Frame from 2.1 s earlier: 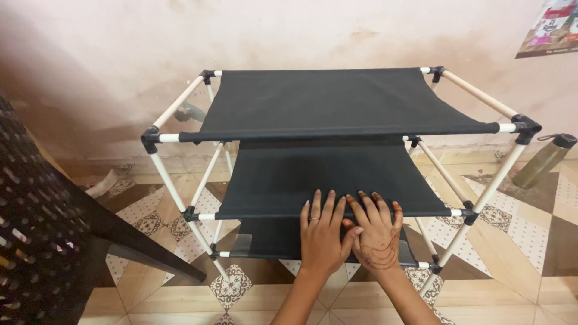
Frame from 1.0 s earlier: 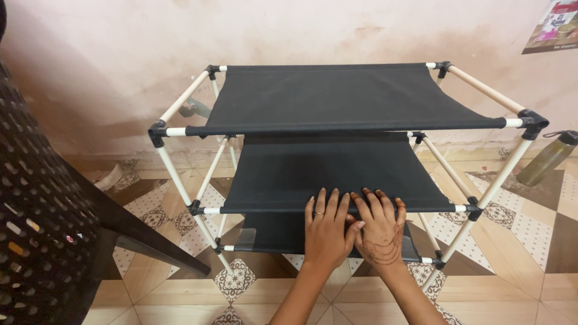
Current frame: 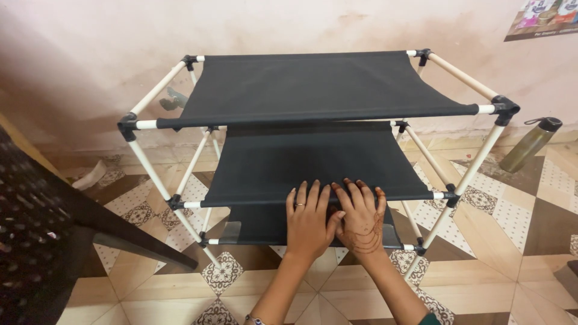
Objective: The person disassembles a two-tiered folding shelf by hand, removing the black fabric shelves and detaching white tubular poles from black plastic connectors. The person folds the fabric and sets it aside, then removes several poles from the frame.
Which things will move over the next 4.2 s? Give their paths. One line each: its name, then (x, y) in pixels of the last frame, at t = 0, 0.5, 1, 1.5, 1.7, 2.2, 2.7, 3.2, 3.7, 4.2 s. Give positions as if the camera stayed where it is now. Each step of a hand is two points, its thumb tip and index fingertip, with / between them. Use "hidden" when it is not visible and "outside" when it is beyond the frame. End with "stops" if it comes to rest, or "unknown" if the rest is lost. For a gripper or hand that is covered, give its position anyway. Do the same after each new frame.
left hand: (343, 210)/(326, 187) (375, 209)/(359, 195) (482, 144)/(479, 125) (480, 115)/(476, 115) (487, 113)/(482, 116) (477, 111)/(473, 125) (477, 112)/(477, 111) (476, 120)/(475, 122) (474, 124)/(476, 119) (466, 115)/(462, 125)
right hand: (335, 207)/(335, 183) (374, 212)/(373, 196) (504, 135)/(515, 123) (524, 94)/(489, 95) (512, 92)/(489, 97) (504, 95)/(487, 100) (506, 97)/(488, 104) (507, 96)/(487, 105) (502, 96)/(479, 104) (502, 97)/(481, 107)

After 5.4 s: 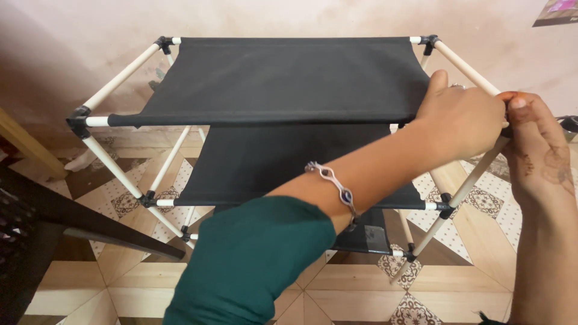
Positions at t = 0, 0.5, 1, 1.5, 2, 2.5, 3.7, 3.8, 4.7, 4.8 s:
left hand: (485, 118)/(492, 121) (487, 115)/(484, 113) (492, 128)/(486, 110) (484, 137)/(480, 138) (488, 123)/(481, 126) (480, 124)/(479, 120) (494, 133)/(493, 127) (491, 124)/(491, 134) (491, 116)/(485, 112) (492, 122)/(485, 116)
right hand: (522, 100)/(497, 103) (523, 101)/(497, 102) (530, 99)/(499, 104) (526, 101)/(496, 103) (515, 99)/(499, 109) (512, 104)/(495, 114) (530, 104)/(499, 116) (529, 103)/(498, 116) (525, 102)/(500, 111) (523, 101)/(501, 109)

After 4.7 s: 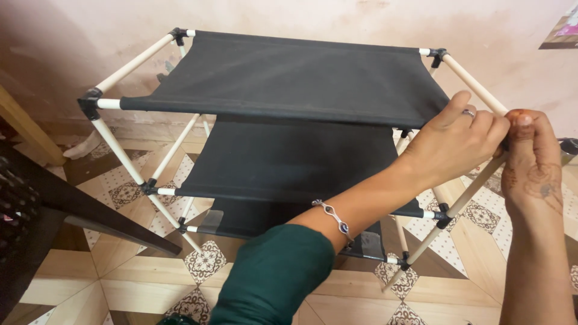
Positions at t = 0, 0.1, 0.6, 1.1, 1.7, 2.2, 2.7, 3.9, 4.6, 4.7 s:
black fabric shelf with white poles: (301, 77) (300, 77) (300, 75) (304, 78) (301, 77) (301, 79) (300, 77) (298, 82) (307, 88) (307, 87)
left hand: (493, 128)/(487, 125) (494, 134)/(487, 128) (491, 148)/(486, 155) (493, 133)/(486, 127) (480, 151)/(467, 149) (475, 145)/(467, 146) (426, 148)/(445, 126) (116, 108)/(125, 84) (113, 103)/(124, 82) (110, 108)/(123, 83)
right hand: (525, 116)/(501, 125) (524, 116)/(503, 122) (526, 116)/(502, 122) (519, 116)/(500, 123) (520, 118)/(498, 128) (522, 118)/(498, 126) (462, 156)/(477, 140) (157, 110)/(155, 93) (143, 104)/(153, 107) (145, 104)/(152, 101)

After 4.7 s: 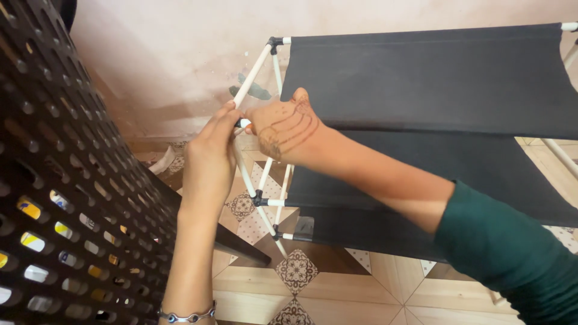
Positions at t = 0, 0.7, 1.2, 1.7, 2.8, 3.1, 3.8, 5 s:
black fabric shelf with white poles: (424, 82) (426, 89) (424, 79) (423, 85) (418, 84) (418, 83) (421, 87) (406, 86)
right hand: (252, 127)/(255, 123) (250, 125)/(261, 131) (256, 123)/(253, 121) (251, 125)/(264, 133) (260, 122)/(261, 127) (250, 122)/(257, 123) (249, 128)/(254, 122) (273, 136)/(272, 136)

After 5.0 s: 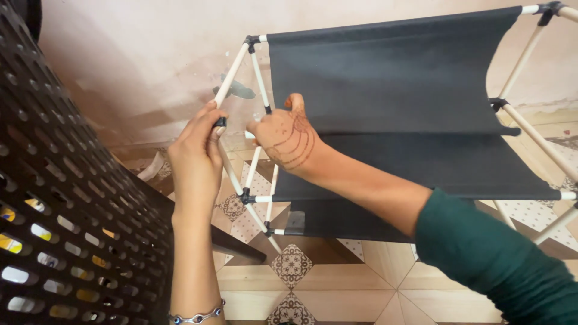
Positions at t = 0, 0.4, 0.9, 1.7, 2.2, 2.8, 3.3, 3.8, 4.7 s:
black fabric shelf with white poles: (384, 81) (384, 88) (383, 89) (383, 89) (383, 89) (383, 89) (383, 89) (383, 89) (389, 103)
left hand: (213, 130)/(218, 111) (213, 133)/(219, 116) (242, 168)/(213, 130) (304, 249)/(292, 229) (317, 248)/(318, 232) (314, 257)/(319, 240) (324, 262)/(328, 240) (299, 122)/(309, 97) (248, 67)/(248, 44)
right hand: (261, 136)/(260, 136) (272, 169)/(266, 165) (326, 202)/(319, 185) (434, 256)/(423, 222) (453, 253)/(433, 229) (457, 259)/(437, 234) (438, 265)/(426, 241) (347, 131)/(344, 119) (260, 57)/(264, 61)

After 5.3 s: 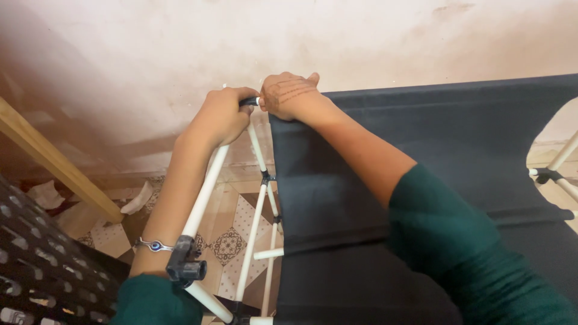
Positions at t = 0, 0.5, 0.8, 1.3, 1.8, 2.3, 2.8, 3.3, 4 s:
right hand: (262, 103)/(269, 106) (270, 99)/(271, 101) (261, 103)/(267, 107) (269, 98)/(267, 97) (264, 100)/(268, 103) (264, 99)/(269, 106) (263, 103)/(270, 97) (265, 107)/(266, 95) (267, 103)/(265, 106)

